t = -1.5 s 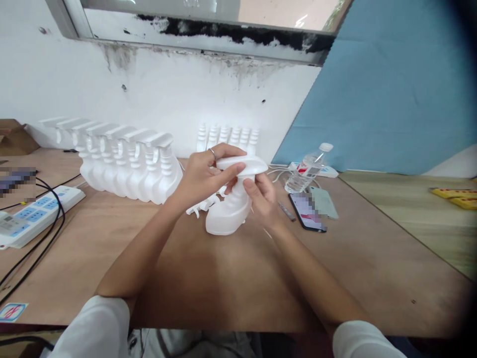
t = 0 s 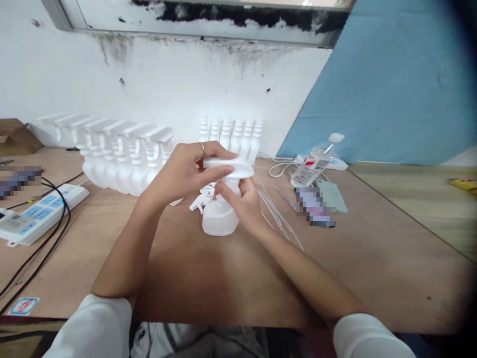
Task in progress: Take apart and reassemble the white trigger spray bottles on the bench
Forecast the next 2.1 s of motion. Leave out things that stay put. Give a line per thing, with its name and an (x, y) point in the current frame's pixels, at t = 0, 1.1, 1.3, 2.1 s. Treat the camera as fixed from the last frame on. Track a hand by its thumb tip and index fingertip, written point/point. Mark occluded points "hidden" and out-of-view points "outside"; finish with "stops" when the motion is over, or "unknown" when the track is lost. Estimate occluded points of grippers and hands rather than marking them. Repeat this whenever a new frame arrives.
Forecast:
white plastic bottle body: (221, 213) (222, 214) (222, 216) (231, 224)
white trigger spray head with dip tube: (230, 169) (231, 171) (231, 172) (243, 180)
left hand: (232, 168)/(234, 161) (234, 171)/(233, 167) (234, 171)/(233, 167) (223, 157)/(230, 147)
right hand: (222, 184)/(226, 173) (230, 187)/(226, 183) (224, 185)/(226, 181) (225, 203)/(222, 202)

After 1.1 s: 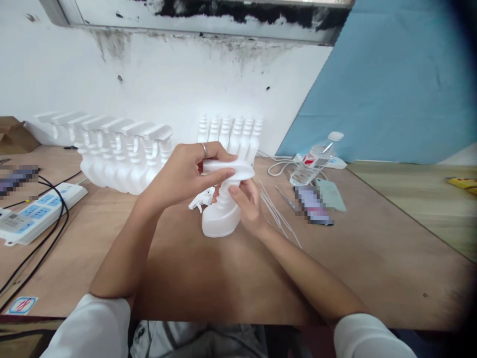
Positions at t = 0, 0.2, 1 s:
white plastic bottle body: (221, 213) (221, 215) (231, 223)
white trigger spray head with dip tube: (230, 170) (230, 171) (243, 179)
left hand: (234, 170)/(233, 166) (234, 169)/(233, 165) (223, 156)/(230, 145)
right hand: (230, 186)/(225, 181) (224, 184)/(226, 179) (224, 202)/(221, 200)

